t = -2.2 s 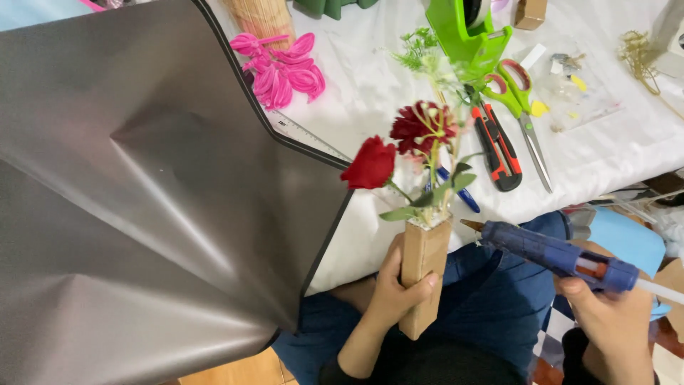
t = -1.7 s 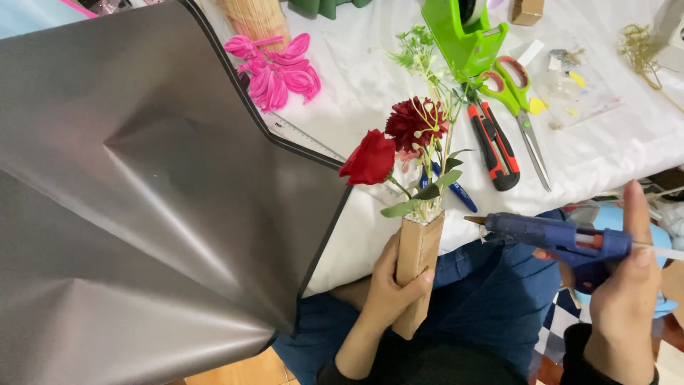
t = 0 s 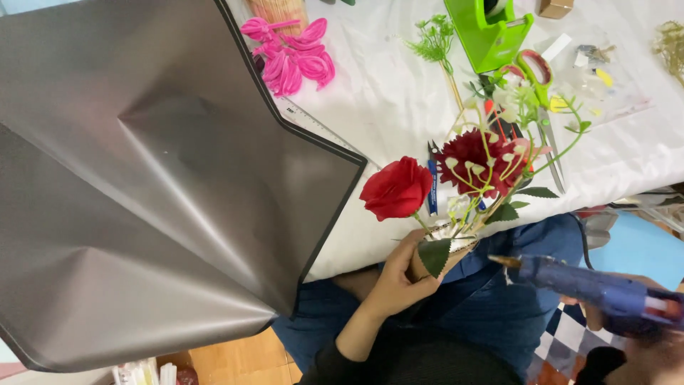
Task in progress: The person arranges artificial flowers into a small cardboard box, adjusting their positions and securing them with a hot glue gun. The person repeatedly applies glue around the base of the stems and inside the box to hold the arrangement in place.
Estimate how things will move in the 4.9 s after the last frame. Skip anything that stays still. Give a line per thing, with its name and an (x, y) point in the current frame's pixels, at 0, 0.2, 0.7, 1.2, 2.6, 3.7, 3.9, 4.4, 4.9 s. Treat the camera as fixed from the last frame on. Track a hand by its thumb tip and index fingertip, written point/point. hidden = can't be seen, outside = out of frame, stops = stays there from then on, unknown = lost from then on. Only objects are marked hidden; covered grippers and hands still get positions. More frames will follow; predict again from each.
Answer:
cardboard box with artificial flowers: (449, 230) (452, 236) (462, 239) (466, 231) (404, 176) (398, 177) (399, 176) (406, 186) (444, 208)
blue hot glue gun: (604, 294) (586, 292) (595, 289) (600, 280) (543, 245) (524, 254) (534, 232) (574, 250) (567, 288)
left hand: (443, 274)/(442, 233) (442, 279)/(444, 238) (458, 288)/(455, 256) (457, 286)/(452, 255) (451, 232)/(422, 188) (524, 230)/(523, 181) (410, 197)/(384, 163) (418, 245)/(367, 189) (437, 262)/(408, 214)
right hand: (552, 264)/(587, 255) (548, 271)/(577, 262) (579, 289)/(585, 293) (598, 287)/(582, 288) (535, 269)/(560, 290) (502, 275)/(544, 272) (529, 258)/(527, 254) (567, 285)/(542, 246) (540, 306)/(539, 279)

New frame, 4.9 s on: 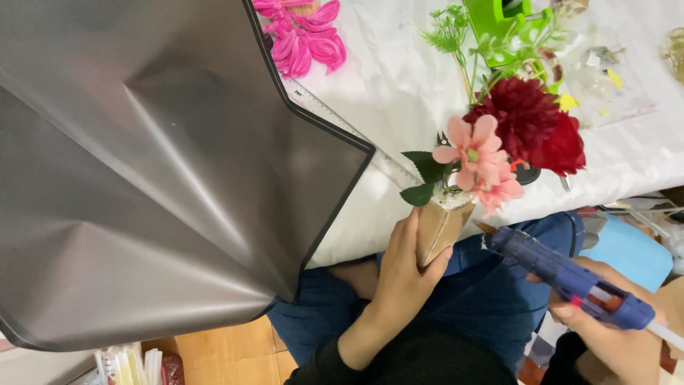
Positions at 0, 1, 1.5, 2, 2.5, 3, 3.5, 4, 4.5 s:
cardboard box with artificial flowers: (457, 198) (470, 207) (475, 210) (470, 206) (481, 212) (482, 217) (454, 208) (480, 229) (505, 239)
blue hot glue gun: (575, 281) (575, 283) (592, 280) (608, 275) (598, 285) (597, 300) (605, 293) (574, 199) (578, 235)
left hand: (448, 252)/(419, 203) (453, 262)/(431, 213) (461, 270)/(441, 226) (459, 268)/(452, 217) (461, 274)/(460, 224) (460, 276)/(459, 230) (447, 264)/(436, 214) (469, 296)/(454, 245) (472, 311)/(464, 228)
right hand: (548, 298)/(547, 272) (541, 283)/(555, 277) (556, 282)/(566, 278) (591, 289)/(563, 265) (564, 294)/(574, 284) (568, 316)/(581, 296) (594, 307)/(582, 311) (598, 234)/(558, 233) (613, 265)/(610, 257)

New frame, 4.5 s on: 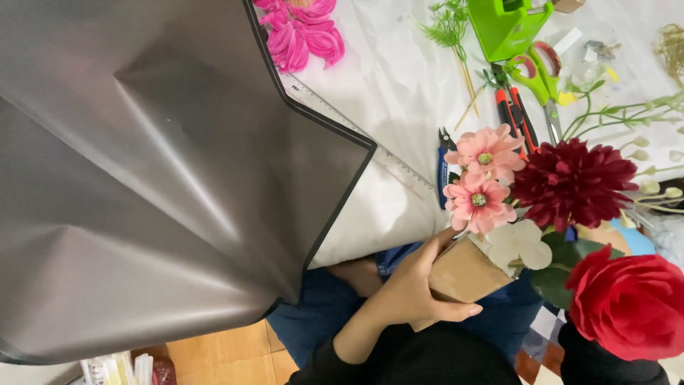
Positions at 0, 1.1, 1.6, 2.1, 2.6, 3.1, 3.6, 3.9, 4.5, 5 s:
cardboard box with artificial flowers: (508, 237) (518, 242) (518, 247) (446, 205) (456, 220) (445, 226) (430, 214) (425, 214) (449, 219) (440, 206)
blue hot glue gun: (572, 230) hidden hidden (612, 205) (559, 292) (524, 301) (534, 310) (576, 273) (602, 248) (588, 236)
left hand: (477, 310)/(465, 226) (475, 314)/(461, 239) (474, 316)/(462, 243) (458, 266)/(415, 211) (459, 267)/(415, 208) (459, 266)/(431, 222) (454, 264)/(411, 216) (457, 271)/(419, 217) (466, 279)/(433, 234) (445, 255)/(420, 208)
right hand: (605, 259)/(603, 252) outside/(677, 252) unknown

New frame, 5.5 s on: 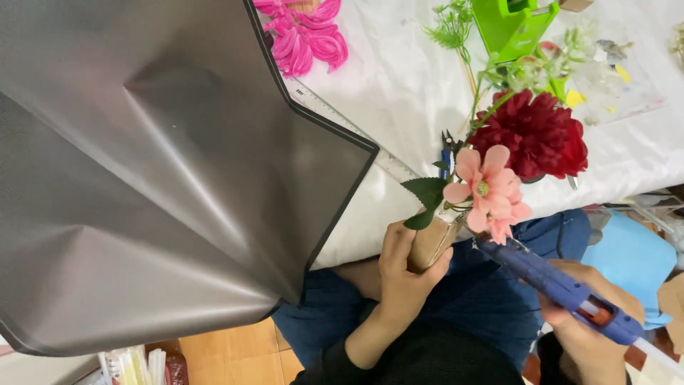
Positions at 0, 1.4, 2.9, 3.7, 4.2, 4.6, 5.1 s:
cardboard box with artificial flowers: (465, 203) (481, 210) (438, 134) (470, 156) (457, 188) (461, 204) (464, 215)
blue hot glue gun: (561, 290) (570, 268) outside outside (682, 88) stops
left hand: (447, 251)/(426, 212) (456, 261)/(438, 225) (452, 189)/(429, 153) (475, 213)/(454, 173) (463, 235)/(454, 206) (459, 254)/(440, 198) (463, 261)/(438, 204)
right hand: (541, 302)/(540, 283) (542, 276)/(557, 276) outside (674, 96)/(674, 129) outside (506, 248)/(510, 241) (465, 228)/(467, 232)

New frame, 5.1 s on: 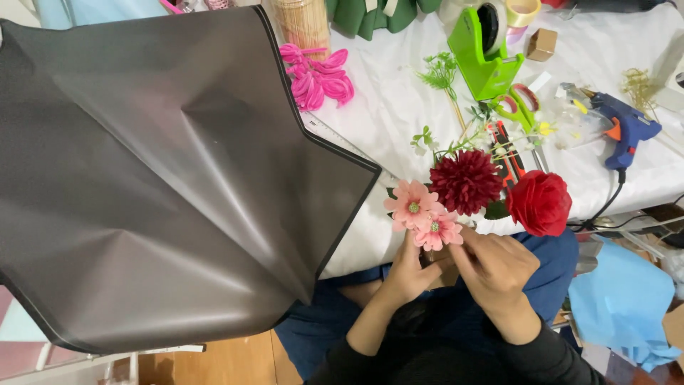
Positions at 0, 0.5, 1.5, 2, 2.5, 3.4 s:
cardboard box with artificial flowers: (454, 219) (444, 212) (367, 174) (368, 163) (408, 145) (454, 246)
green artificial foliage sprigs: (440, 75) (440, 75) (440, 75) (424, 77) (613, 31) (620, 53)
left hand: (456, 263)/(432, 214) (447, 258)/(427, 211) (389, 215)/(361, 192) (386, 206)/(360, 182) (419, 184)/(395, 162) (447, 285)/(427, 253)
right hand: (455, 228)/(457, 231) (552, 226)/(580, 204) (478, 142)/(485, 149) (464, 112)/(473, 115) (601, 57)/(597, 72) (454, 278)/(470, 250)

